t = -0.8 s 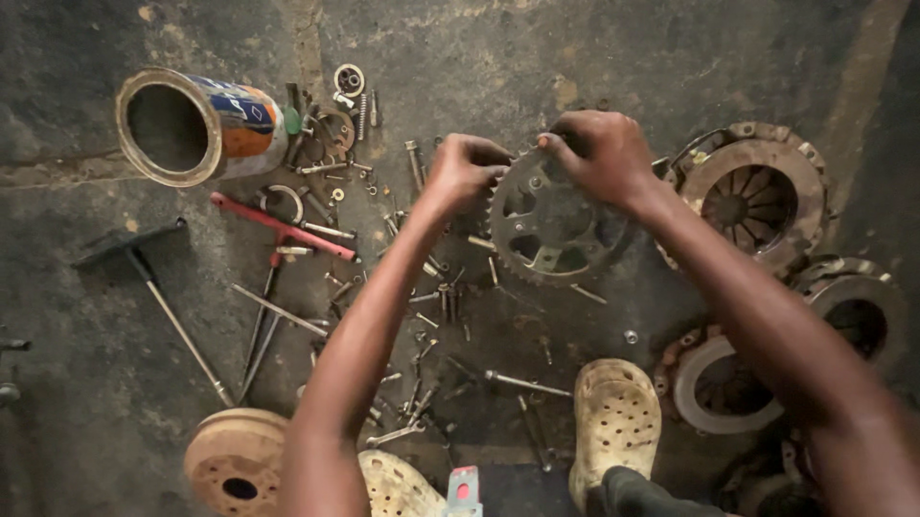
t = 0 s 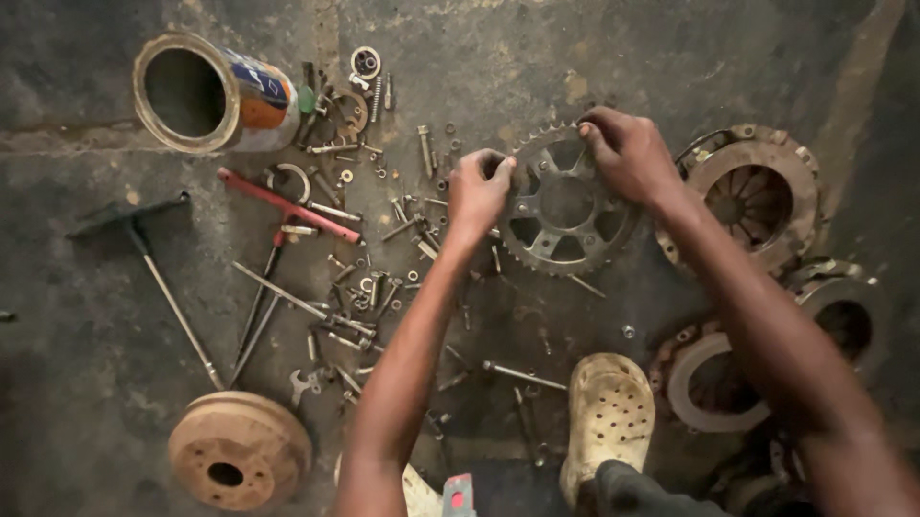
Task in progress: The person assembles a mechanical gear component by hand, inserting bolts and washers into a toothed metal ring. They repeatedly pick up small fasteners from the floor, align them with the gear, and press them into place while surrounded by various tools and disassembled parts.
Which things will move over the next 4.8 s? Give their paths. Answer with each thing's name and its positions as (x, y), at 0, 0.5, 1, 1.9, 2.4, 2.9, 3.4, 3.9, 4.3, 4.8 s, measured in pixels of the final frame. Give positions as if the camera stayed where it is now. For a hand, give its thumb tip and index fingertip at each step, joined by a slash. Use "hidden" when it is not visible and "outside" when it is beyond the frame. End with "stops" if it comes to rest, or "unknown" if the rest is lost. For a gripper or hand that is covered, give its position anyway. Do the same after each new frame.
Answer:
small dark metal disc with bolt: (490, 167) (488, 173) (473, 179) (461, 189) (496, 142) hidden hidden hidden (498, 84) (498, 84)
small silver nut: (628, 332) (628, 332) (628, 332) (625, 277) hidden hidden hidden hidden hidden hidden
left hand: (510, 159)/(507, 162) (509, 156)/(501, 165) (494, 167)/(484, 172) (494, 186)/(469, 177) (532, 125)/(522, 146) (539, 102)/(555, 145) (539, 97)/(534, 137) (518, 88)/(521, 133) (499, 94)/(490, 107) (525, 81)/(487, 46)
right hand: (584, 127)/(585, 120) (585, 136)/(586, 113) (613, 140)/(620, 113) (603, 302)/(613, 282) (625, 176)/(618, 170) (579, 111)/(586, 118) (578, 110)/(580, 120) (578, 112)/(583, 126) (568, 107)/(581, 124) (569, 109)/(581, 111)

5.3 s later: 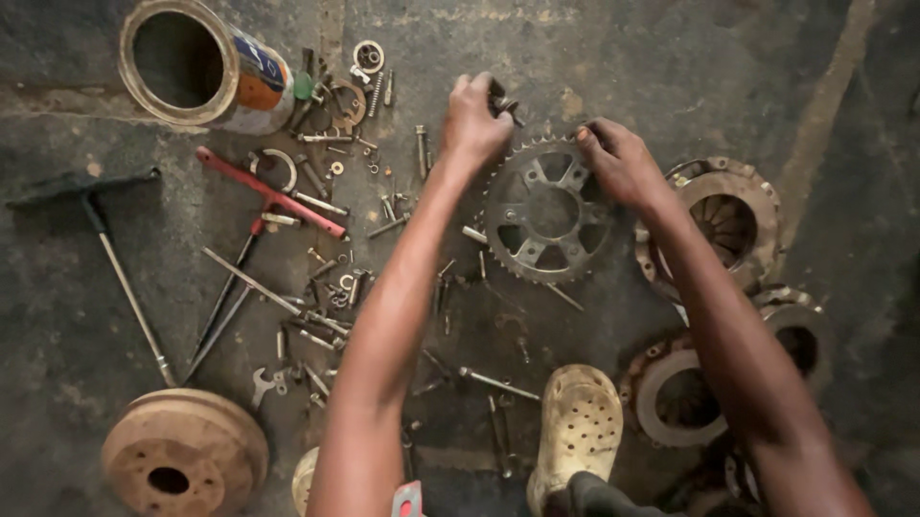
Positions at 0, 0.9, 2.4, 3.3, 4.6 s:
toothed metal sprocket: (551, 211) (535, 241) (547, 213) (551, 218) (551, 210)
small dark metal disc with bolt: (502, 105) (533, 285) (482, 136) (504, 147) (505, 170)
left hand: (500, 113)/(496, 90) (527, 275)/(521, 241) (486, 145)/(489, 124) (503, 168)/(516, 155) (508, 157)/(500, 150)
right hand: (581, 135)/(584, 135) (556, 296)/(545, 261) (578, 148)/(586, 153) (588, 144)/(605, 165) (582, 134)/(601, 153)

